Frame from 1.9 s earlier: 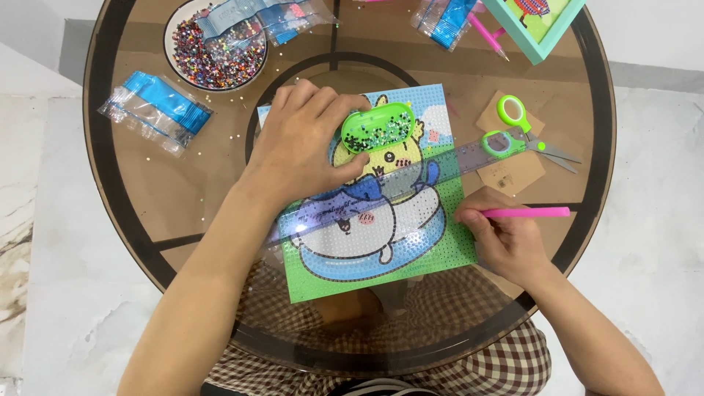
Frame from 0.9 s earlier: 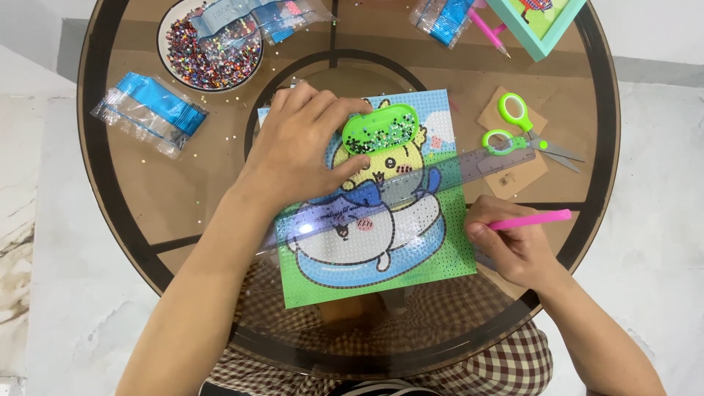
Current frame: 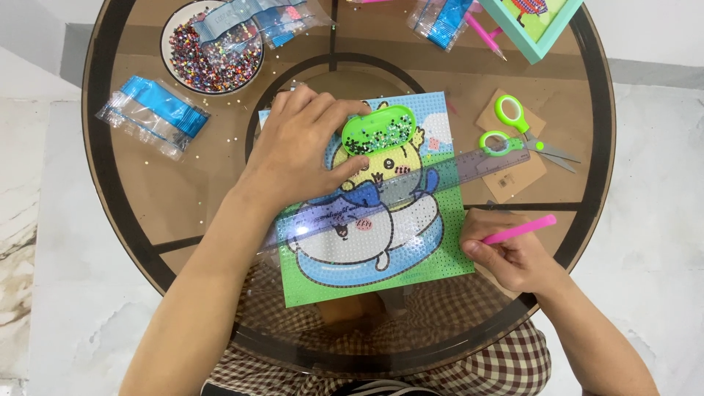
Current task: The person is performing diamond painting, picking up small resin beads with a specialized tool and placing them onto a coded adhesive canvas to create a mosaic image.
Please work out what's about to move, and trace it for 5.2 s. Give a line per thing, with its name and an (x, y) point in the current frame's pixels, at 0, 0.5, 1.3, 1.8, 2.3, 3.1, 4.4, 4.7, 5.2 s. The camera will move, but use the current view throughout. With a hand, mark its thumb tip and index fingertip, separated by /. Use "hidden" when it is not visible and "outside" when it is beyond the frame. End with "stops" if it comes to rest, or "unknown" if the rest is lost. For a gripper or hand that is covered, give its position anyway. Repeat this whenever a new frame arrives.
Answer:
pink diamond painting pen: (510, 232) (511, 232) (479, 178) (437, 175) (425, 191) (422, 189) (527, 281) stops
green bead tray: (378, 131) (377, 132) (365, 147) stops
left hand: (362, 162)/(364, 112) (364, 165)/(364, 114) (356, 171)/(350, 122) (354, 172)/(356, 124) stops
right hand: (460, 241)/(458, 260) (466, 239)/(461, 255) (418, 170)/(421, 157) (390, 168)/(381, 164) (382, 180)/(373, 178) (378, 182)/(368, 178) (479, 265)/(469, 270) (474, 266)/(465, 269) (479, 260)/(469, 266)

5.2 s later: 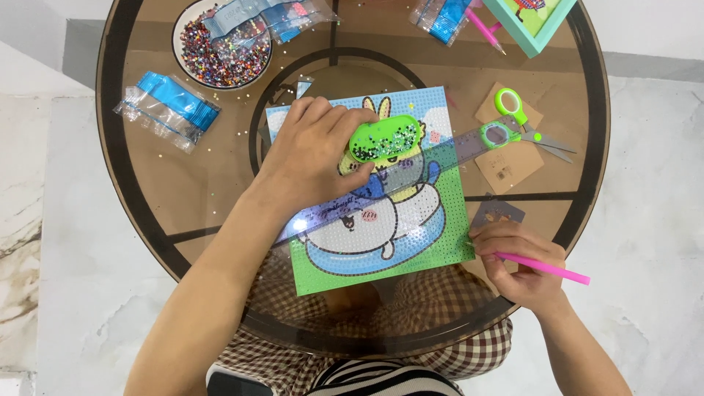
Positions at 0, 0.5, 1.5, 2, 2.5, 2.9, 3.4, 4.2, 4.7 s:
pink diamond painting pen: (532, 264) (530, 266) (530, 266) (532, 262) (528, 248) (519, 239) (516, 240) (520, 236) (524, 240)
right hand: (487, 247)/(478, 253) (485, 246)/(476, 252) (487, 247)/(479, 252) (489, 246)/(478, 251) (485, 242)/(476, 243) (479, 243)/(472, 241) (478, 247)/(471, 243) (478, 248)/(469, 246) (483, 250)/(474, 249)

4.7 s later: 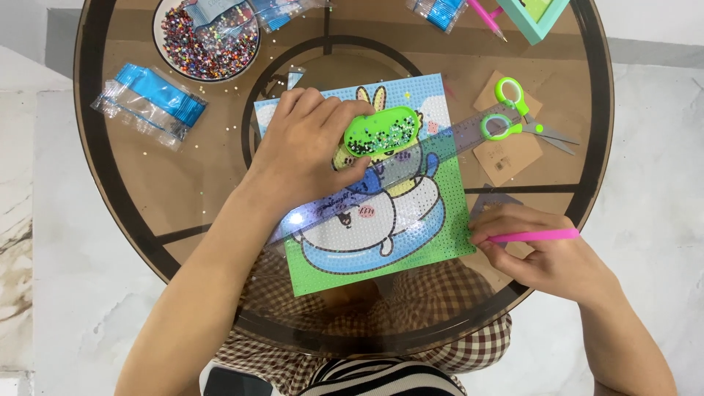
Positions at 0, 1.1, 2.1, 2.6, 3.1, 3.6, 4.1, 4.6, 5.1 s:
pink diamond painting pen: (526, 236) (596, 237) (543, 264) (523, 208) (578, 247) (516, 194) (470, 212) (479, 204) (480, 208)
green bead tray: (381, 132) (380, 131) (351, 128) (351, 128) (347, 130) (404, 175) stops
transparent blue ruler: (391, 171) (391, 171) (393, 254) (381, 204) (393, 180) stops
left hand: (369, 155)/(368, 111) (366, 157)/(366, 112) (391, 259)/(405, 141) (364, 186)/(357, 91) (339, 163)/(321, 113) (390, 203)/(389, 151) (385, 201)/(390, 156) stops
right hand: (484, 246)/(474, 245) (532, 238)/(513, 232) (507, 257)/(505, 264) (491, 200)/(491, 213) (565, 241)/(535, 213) (475, 194)/(471, 186) (439, 204)/(436, 196) (452, 192)/(449, 189) (450, 197)/(446, 191)

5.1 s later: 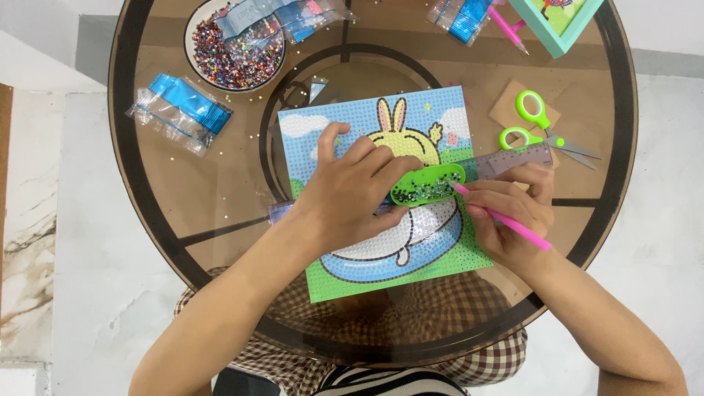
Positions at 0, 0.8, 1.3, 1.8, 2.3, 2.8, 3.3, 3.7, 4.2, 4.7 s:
pink diamond painting pen: (500, 216) (548, 247) (543, 241) (586, 216) (543, 214) (552, 254) (546, 191) (479, 171) (466, 179) (472, 178)
green bead tray: (427, 185) (427, 181) (427, 181) (411, 152) (373, 135) (373, 135) (374, 137) (404, 165) (408, 175) (409, 176)
transparent blue ruler: (412, 188) (412, 188) (412, 188) (412, 188) (405, 217) (413, 259) (414, 197) (421, 191) stops
left hand: (408, 204)/(416, 163) (406, 205)/(412, 161) (405, 206)/(412, 160) (399, 184)/(395, 134) (386, 213)/(374, 100) (405, 276)/(429, 150) (380, 175)/(359, 109) (398, 191)/(392, 142) (402, 200)/(401, 152) (404, 201)/(402, 152)
right hand: (471, 204)/(467, 198) (520, 240)/(506, 234) (516, 233)/(506, 230) (559, 204)/(551, 205) (515, 224)/(518, 230) (525, 259)/(524, 261) (515, 209)/(507, 208) (442, 167)/(434, 161) (433, 176)/(430, 173) (441, 178)/(436, 173)

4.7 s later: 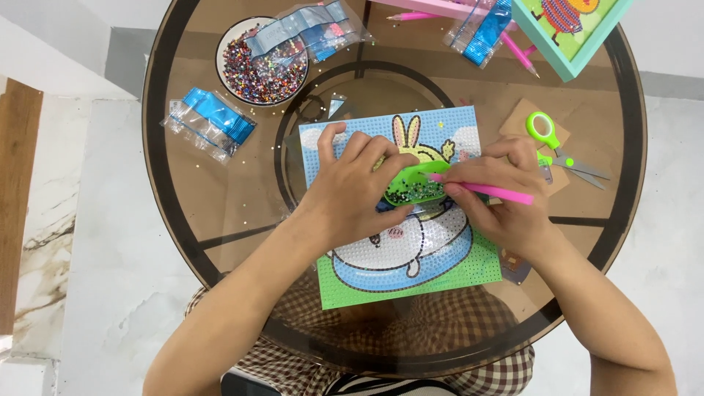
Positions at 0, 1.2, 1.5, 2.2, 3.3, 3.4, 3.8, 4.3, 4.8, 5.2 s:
pink diamond painting pen: (477, 187) (550, 266) (567, 272) (535, 218) (537, 182) (532, 191) (488, 181) (469, 197) (439, 216) (439, 216)
green bead tray: (418, 184) (420, 178) (420, 180) (382, 149) (376, 154) (382, 158) (404, 177) (405, 177) stops
transparent blue ruler: (429, 202) (429, 202) (429, 202) (412, 222) (406, 192) stops
left hand: (412, 207)/(412, 161) (412, 204)/(413, 156) (412, 207)/(412, 158) (398, 210)/(395, 121) (373, 179)/(353, 133) (381, 182)/(362, 139) (398, 195)/(392, 156) (397, 195)/(395, 155) stops
right hand: (448, 186)/(444, 181) (525, 256)/(513, 256) (538, 258)/(527, 257) (514, 220)/(518, 233) (510, 191)/(492, 183) (502, 184)/(477, 160) (456, 186)/(472, 180) (453, 201)/(452, 194) (426, 227)/(428, 212) (427, 228)/(428, 214)

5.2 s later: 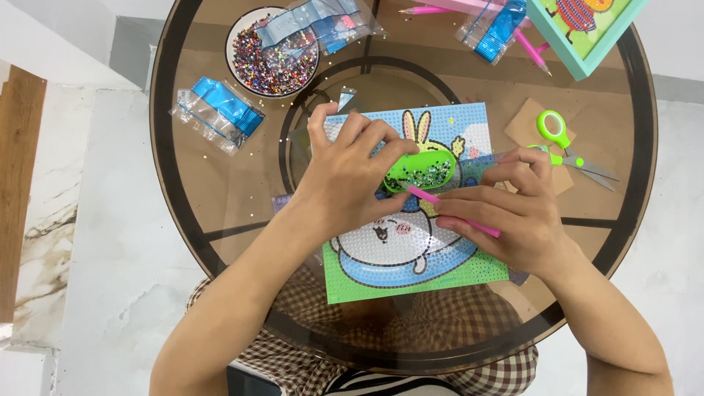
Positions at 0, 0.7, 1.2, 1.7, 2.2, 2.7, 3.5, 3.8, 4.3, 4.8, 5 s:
pink diamond painting pen: (450, 209) (518, 211) (510, 214) (496, 223) (490, 224) (535, 212) (501, 162) (490, 154) (522, 116) (502, 211) (492, 220)
green bead tray: (420, 172) (410, 157) (410, 158) (411, 159) (410, 159) (399, 153) (381, 142) (381, 142) (381, 142) (424, 186) (423, 191)
transparent blue ruler: (418, 181) (418, 181) (418, 181) (418, 181) (418, 181) (418, 181) (417, 215) (416, 215) (425, 197) (421, 192) (421, 192)
left hand: (410, 189)/(410, 148) (406, 179)/(397, 136) (405, 179)/(396, 136) (405, 180)/(397, 136) (404, 180)/(398, 137) (396, 173)/(382, 132) (396, 234)/(392, 112) (395, 240)/(380, 115) (394, 175)/(373, 110) (423, 208)/(425, 158) (425, 212)/(425, 166)
right hand: (438, 221)/(439, 206) (509, 202)/(506, 216) (497, 200)/(504, 216) (481, 214)/(487, 224) (474, 219)/(483, 227) (520, 208)/(508, 211) (507, 206)/(527, 207) (503, 209)/(506, 199) (511, 173)/(517, 164) (499, 221)/(487, 199) (484, 223)/(490, 211)

